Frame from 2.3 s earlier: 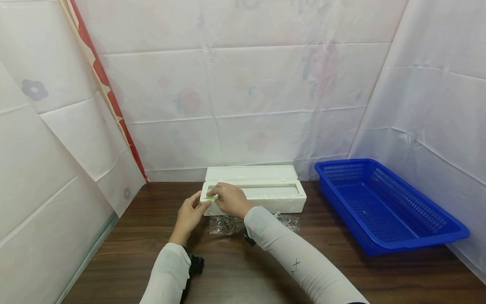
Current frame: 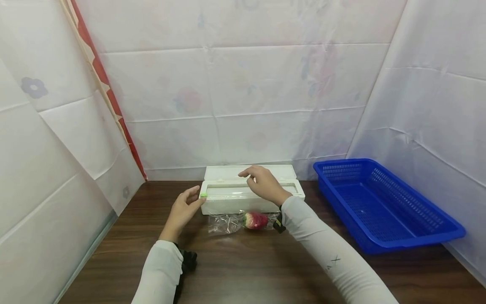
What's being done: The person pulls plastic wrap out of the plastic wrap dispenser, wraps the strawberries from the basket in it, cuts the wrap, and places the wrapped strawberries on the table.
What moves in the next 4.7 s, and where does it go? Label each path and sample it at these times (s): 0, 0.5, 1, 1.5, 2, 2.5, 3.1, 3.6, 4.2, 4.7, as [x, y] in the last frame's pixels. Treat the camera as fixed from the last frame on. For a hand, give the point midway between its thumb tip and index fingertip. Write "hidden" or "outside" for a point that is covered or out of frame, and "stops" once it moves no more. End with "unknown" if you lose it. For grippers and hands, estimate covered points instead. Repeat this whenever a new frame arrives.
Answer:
red strawberry: [256, 220] [256, 220] [256, 220] [256, 220] [257, 220] [256, 220] [257, 226] [259, 234] [258, 236] [260, 232]
clear plastic wrap sheet: [249, 221] [250, 217] [253, 214] [254, 217] [256, 217] [255, 220] [256, 223] [257, 228] [258, 234] [263, 234]
left hand: [195, 192] [202, 189] [226, 201] [242, 212] [246, 218] [244, 220] [245, 227] [247, 233] [248, 234] [250, 230]
right hand: [238, 177] [252, 180] [260, 192] [253, 216] [252, 223] [253, 223] [253, 229] stops

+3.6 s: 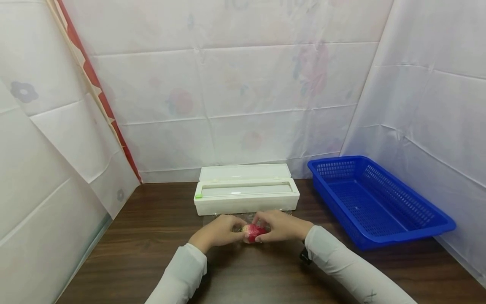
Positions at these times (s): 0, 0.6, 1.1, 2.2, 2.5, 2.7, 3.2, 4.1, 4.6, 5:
red strawberry: [254, 233] [253, 235] [254, 231] [257, 227] [255, 226] [255, 226] [255, 224] stops
clear plastic wrap sheet: [251, 227] [253, 233] [257, 233] [262, 228] [255, 226] [255, 226] [255, 224] stops
left hand: [243, 233] [243, 234] [245, 229] [246, 223] [247, 222] [246, 220] [245, 219] [243, 218] [244, 224] [244, 224]
right hand: [248, 234] [250, 235] [250, 232] [256, 218] [250, 227] [250, 228] [249, 225] stops

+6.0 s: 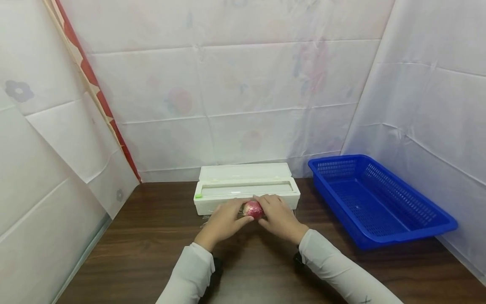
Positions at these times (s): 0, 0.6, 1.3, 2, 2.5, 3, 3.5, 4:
red strawberry: [253, 210] [255, 202] [258, 197] [257, 193] [257, 193] [253, 190] stops
clear plastic wrap sheet: [251, 211] [253, 203] [256, 198] [255, 194] [255, 194] [252, 192] stops
left hand: [246, 210] [247, 203] [248, 198] [245, 194] [246, 194] [241, 192] stops
right hand: [249, 208] [256, 197] [259, 194] [250, 194] [242, 211] [250, 205] [259, 186] [256, 189]

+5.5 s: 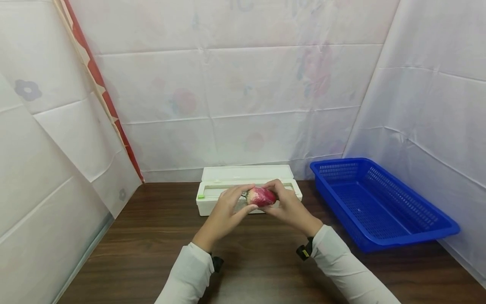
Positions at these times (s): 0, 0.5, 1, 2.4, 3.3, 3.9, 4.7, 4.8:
left hand: [250, 198] [248, 197] [244, 194] [237, 199] [239, 200] [243, 202] [247, 194] [243, 194]

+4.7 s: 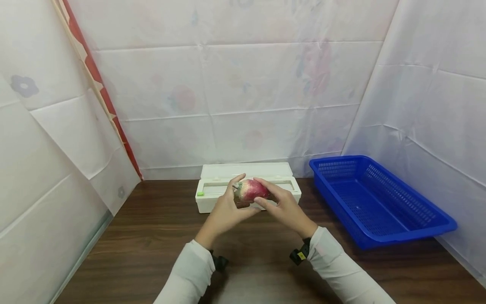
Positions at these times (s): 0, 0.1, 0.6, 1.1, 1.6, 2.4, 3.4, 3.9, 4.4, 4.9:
red strawberry: [253, 190] [256, 189] [258, 188] [261, 187] [257, 190] [257, 193] [259, 195] [260, 195] stops
clear plastic wrap sheet: [251, 191] [254, 190] [257, 189] [260, 188] [257, 191] [257, 194] [257, 195] [259, 195] stops
left hand: [246, 192] [243, 192] [236, 185] [242, 185] [246, 189] [246, 192] [245, 193] stops
right hand: [250, 191] [252, 190] [255, 189] [256, 187] [253, 188] [259, 194] [256, 196] [256, 203] [260, 205] [260, 205]

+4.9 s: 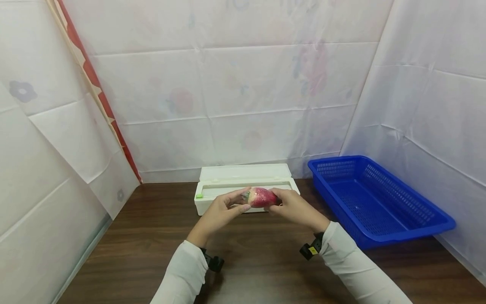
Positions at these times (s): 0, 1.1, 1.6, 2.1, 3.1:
red strawberry: [261, 198] [259, 198] [259, 201] [258, 214] [256, 235]
clear plastic wrap sheet: [260, 198] [258, 198] [257, 201] [257, 214] [255, 235]
left hand: [244, 197] [243, 199] [245, 203] [246, 217] [243, 236]
right hand: [259, 206] [253, 202] [255, 205] [256, 218] [255, 239]

